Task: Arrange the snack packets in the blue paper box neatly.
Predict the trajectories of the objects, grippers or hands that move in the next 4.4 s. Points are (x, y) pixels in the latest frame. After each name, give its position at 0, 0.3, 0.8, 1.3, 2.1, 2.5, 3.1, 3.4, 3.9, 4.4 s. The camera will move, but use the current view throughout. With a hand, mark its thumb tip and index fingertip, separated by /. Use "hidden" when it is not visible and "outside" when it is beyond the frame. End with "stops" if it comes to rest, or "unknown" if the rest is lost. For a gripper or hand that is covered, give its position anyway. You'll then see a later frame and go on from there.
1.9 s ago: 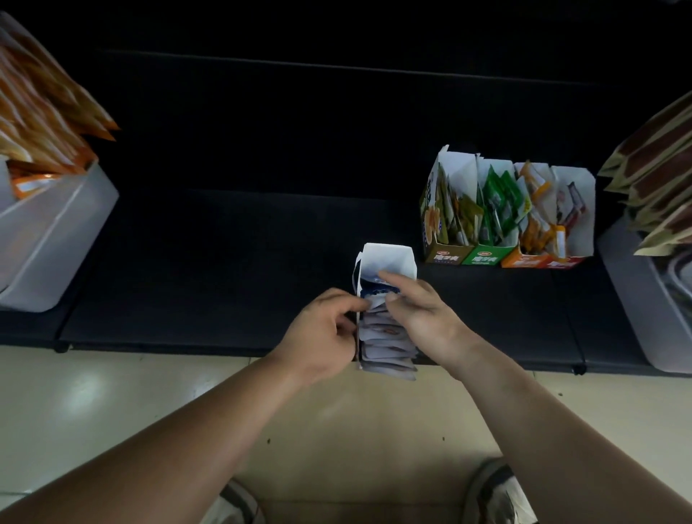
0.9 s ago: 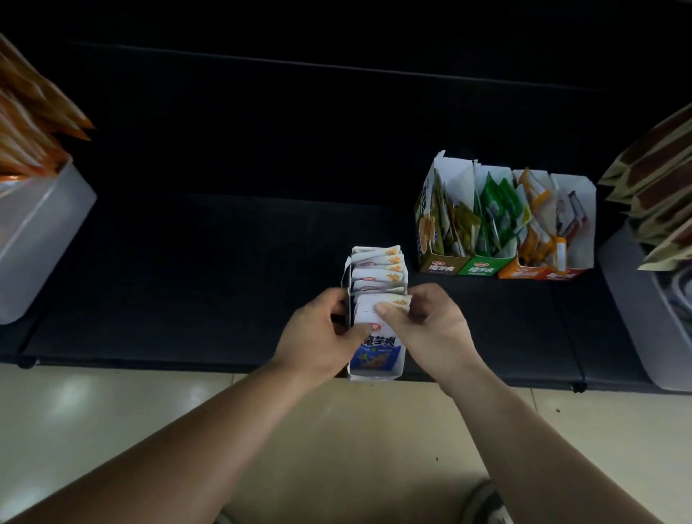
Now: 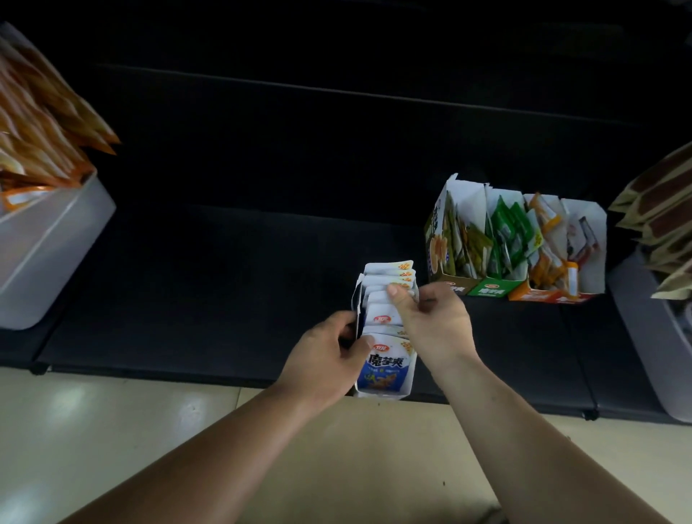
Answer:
blue paper snack box: (387, 334) (389, 333) (387, 333) (382, 332) (384, 334) (384, 333) (385, 332) (383, 290) (383, 237) (385, 229)
blue and white snack packet: (386, 364) (390, 362) (385, 360) (378, 358) (381, 348) (381, 356) (382, 353) (382, 305) (386, 247) (385, 237)
left hand: (371, 334)/(370, 321) (376, 334)/(369, 327) (376, 315)/(361, 318) (371, 336)/(357, 312) (361, 309)/(356, 293) (366, 334)/(365, 310) (357, 371)/(368, 338) (358, 330)/(359, 296) (373, 274)/(367, 249) (367, 260)/(369, 233)
right hand: (394, 284)/(410, 299) (390, 287)/(404, 307) (402, 326)/(405, 332) (396, 322)/(404, 337) (392, 330)/(410, 307) (386, 341)/(402, 305) (396, 342)/(401, 371) (387, 317)/(398, 311) (388, 291)/(403, 237) (421, 282)/(427, 252)

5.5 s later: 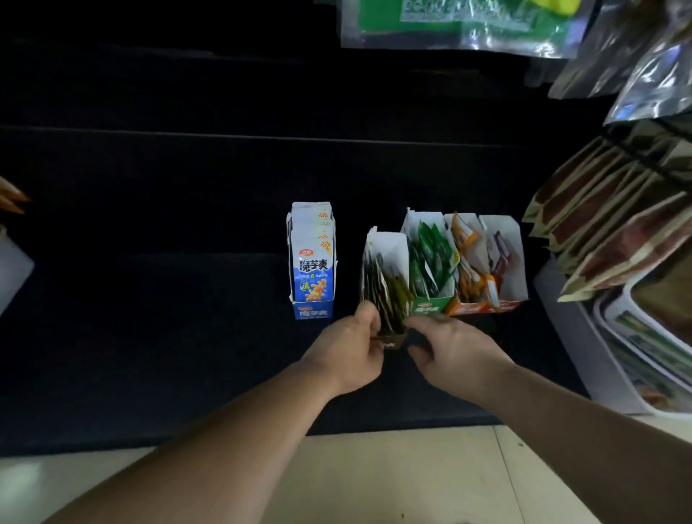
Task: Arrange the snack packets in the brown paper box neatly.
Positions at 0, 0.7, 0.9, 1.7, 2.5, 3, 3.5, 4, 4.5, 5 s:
brown paper snack box: (386, 288) (352, 397) (352, 396) (355, 388) (357, 383) (356, 391) (358, 388) (358, 389) (363, 377) (362, 388)
orange and white snack packet: hidden hidden hidden hidden hidden hidden hidden (351, 388) (355, 357) (376, 375)
left hand: (379, 343)/(376, 330) (351, 485)/(325, 490) (366, 510)/(317, 470) (342, 384)/(320, 345) (344, 427)/(331, 440) (322, 425)/(316, 441) (386, 510)/(376, 434) (374, 490)/(366, 417) (350, 418)/(365, 389) (325, 423)/(332, 414)
right hand: (413, 347)/(402, 322) (369, 497)/(373, 449) (363, 504)/(385, 444) (355, 443)/(362, 397) (373, 449)/(386, 426) (361, 359)/(373, 362) (376, 393)/(383, 406) (377, 405)/(377, 411) (346, 467)/(368, 431) (389, 398)/(397, 415)

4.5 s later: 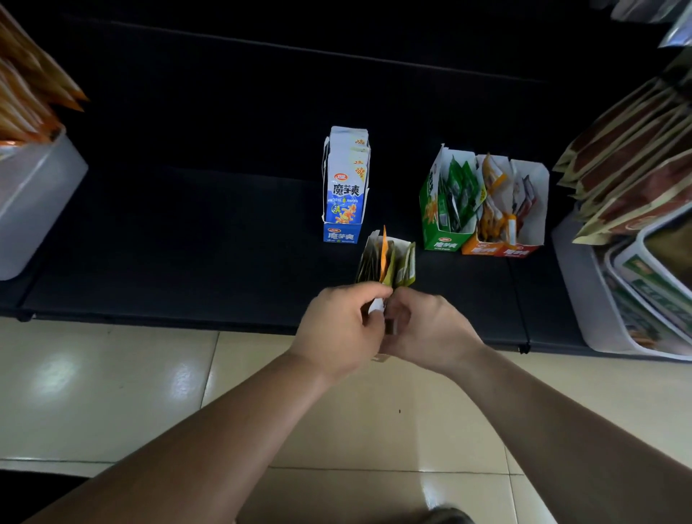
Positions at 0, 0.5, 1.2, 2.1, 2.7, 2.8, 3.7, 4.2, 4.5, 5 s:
brown paper snack box: (385, 287) (383, 298) (384, 294) (381, 295) (382, 296) (383, 296) (371, 278) (364, 277) stops
orange and white snack packet: (383, 265) (399, 282) (392, 267) hidden hidden hidden hidden hidden hidden hidden
left hand: (375, 309)/(390, 289) (353, 313)/(360, 305) (369, 321)/(353, 342) (370, 277)/(352, 283) (348, 352)/(377, 330) (344, 352)/(378, 329) (349, 267)/(357, 261) (349, 240)/(353, 218) (321, 285)/(329, 280) (360, 319)/(362, 311)
right hand: (369, 342)/(388, 322) (409, 299)/(415, 312) (388, 309)/(402, 311) (392, 305)/(404, 306) (399, 319)/(408, 333) (398, 320)/(410, 336) (381, 315)/(398, 318) (375, 283)/(391, 279) (376, 276)/(403, 279) (376, 286)/(397, 288)

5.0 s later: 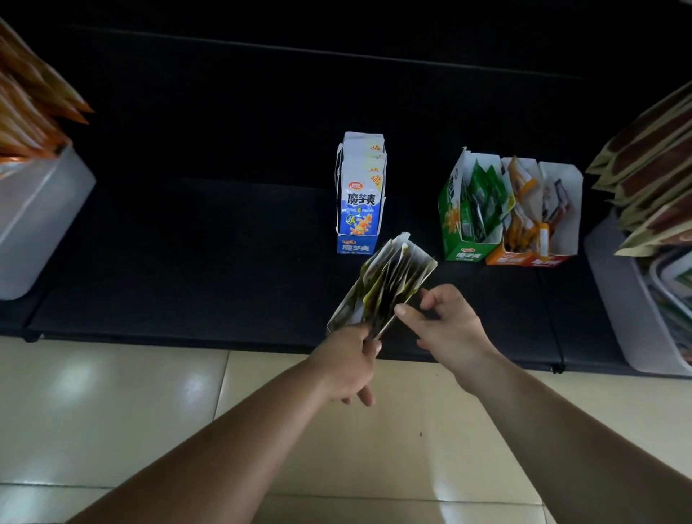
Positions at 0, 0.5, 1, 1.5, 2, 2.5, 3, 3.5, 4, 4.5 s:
brown paper snack box: (382, 292) (395, 296) (390, 302) (393, 301) (403, 306) stops
olive-gold and white snack packet: hidden (391, 292) (422, 287) (422, 297) (428, 292) (474, 285) (423, 317) (427, 297) (477, 288) (437, 298)
olive-gold and white snack packet: hidden hidden hidden hidden (363, 284) (344, 290) (358, 306) (368, 311) (427, 293) (374, 274)
left hand: (379, 341)/(380, 330) (379, 309)/(390, 305) (355, 286)/(353, 286) (355, 332)/(350, 331) (360, 285)/(359, 298) (290, 287)/(299, 289) (351, 338)/(353, 321) (362, 331)/(345, 340) (423, 315)/(402, 291) (376, 274)/(379, 259)
right hand: (397, 305)/(420, 308) (408, 312)/(416, 307) (418, 307)/(432, 319) (417, 315)/(423, 328) (425, 311)/(429, 324) (496, 278)/(494, 274) (446, 308)/(433, 307) (431, 256)/(425, 262) (451, 286)/(425, 254) (449, 335)/(420, 322)

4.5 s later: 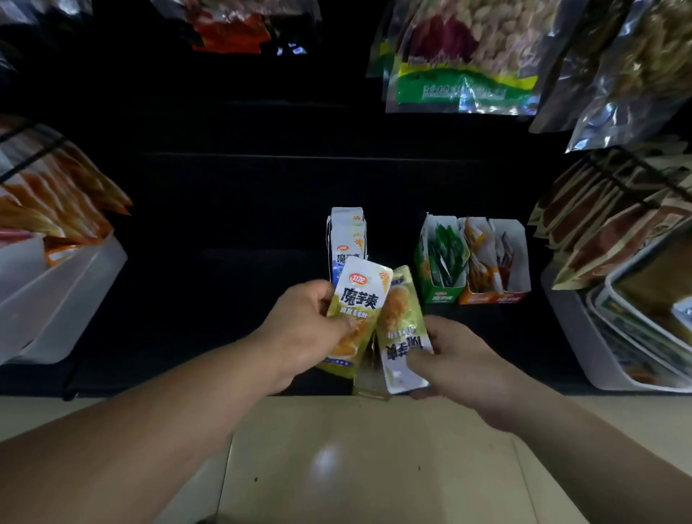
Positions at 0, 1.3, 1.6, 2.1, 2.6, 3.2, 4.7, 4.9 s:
olive-gold and white snack packet: (401, 331) (391, 344) (384, 347) (400, 349) (395, 341) (377, 380) hidden hidden
olive-gold and white snack packet: (355, 317) (388, 342) (380, 346) (398, 348) (393, 340) (375, 383) stops
olive-gold and white snack packet: hidden hidden hidden hidden hidden hidden (397, 312) (391, 340)
left hand: (356, 316)/(357, 305) (355, 369)/(347, 327) (354, 371)/(348, 345) (375, 357)/(370, 353) (367, 356)/(366, 362) (347, 362)/(360, 360) (364, 355)/(360, 353) (346, 359)/(356, 349)
right hand: (412, 357)/(391, 349) (398, 322)/(399, 323) (394, 323)/(398, 321) (413, 320)/(408, 322) (409, 310)/(408, 311) (381, 381)/(375, 379) (410, 300)/(414, 302) (396, 329)/(400, 335)

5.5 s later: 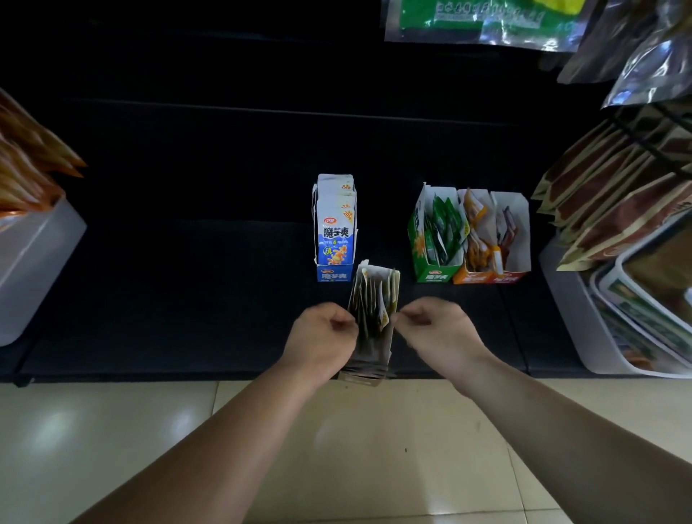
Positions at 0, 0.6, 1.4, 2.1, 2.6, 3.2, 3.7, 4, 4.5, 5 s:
olive-gold and white snack packet: (383, 306) (405, 290) (366, 361) hidden hidden hidden hidden hidden hidden hidden
olive-gold and white snack packet: hidden hidden hidden (357, 301) (361, 329) (372, 364) hidden hidden hidden hidden
olive-gold and white snack packet: hidden hidden hidden hidden hidden hidden (352, 311) (356, 304) (385, 297) (373, 344)
left hand: (351, 325)/(359, 325) (349, 324)/(357, 321) (340, 331)/(351, 330) (348, 307)/(353, 324) (346, 293)/(351, 302) (358, 320)/(360, 338) (339, 302)/(335, 313) (329, 283)/(329, 284) (344, 311)/(346, 324) (338, 316)/(342, 327)
right hand: (392, 313)/(394, 321) (429, 278)/(423, 283) (383, 354)/(372, 363) (378, 345)/(369, 338) (378, 318)/(371, 316) (384, 360)/(373, 358) (386, 341)/(373, 337) (372, 325)/(369, 305) (403, 281)/(407, 284) (377, 342)/(378, 357)

